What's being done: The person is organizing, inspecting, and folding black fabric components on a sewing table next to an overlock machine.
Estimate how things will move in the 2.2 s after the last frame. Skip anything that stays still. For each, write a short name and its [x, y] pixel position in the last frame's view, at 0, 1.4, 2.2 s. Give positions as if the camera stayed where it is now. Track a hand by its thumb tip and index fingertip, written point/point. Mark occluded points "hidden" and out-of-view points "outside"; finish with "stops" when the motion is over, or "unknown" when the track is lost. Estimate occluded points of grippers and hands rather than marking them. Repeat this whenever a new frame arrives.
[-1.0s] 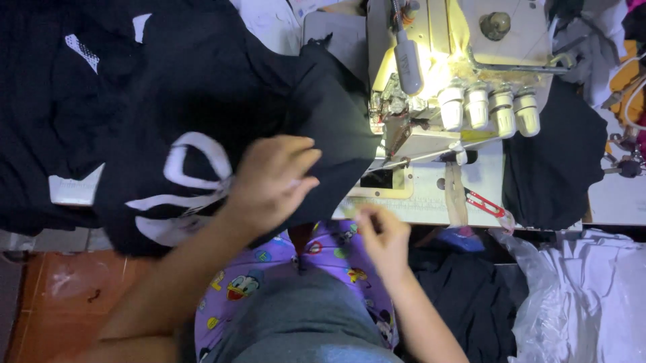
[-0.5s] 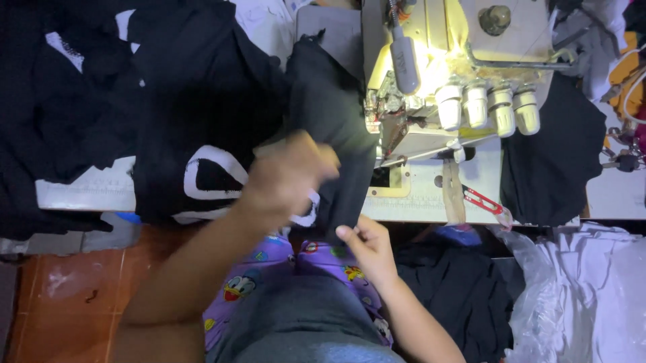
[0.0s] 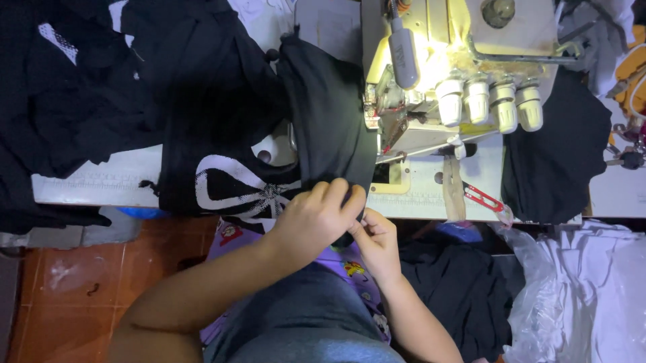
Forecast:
black shirt with white bow print: [268, 126] [281, 150] [286, 145]
left hand: [355, 204]/[352, 191] [327, 233]/[335, 250] [266, 196]/[261, 172]
right hand: [348, 221]/[348, 227] [346, 255]/[341, 247] [355, 262]/[342, 253]

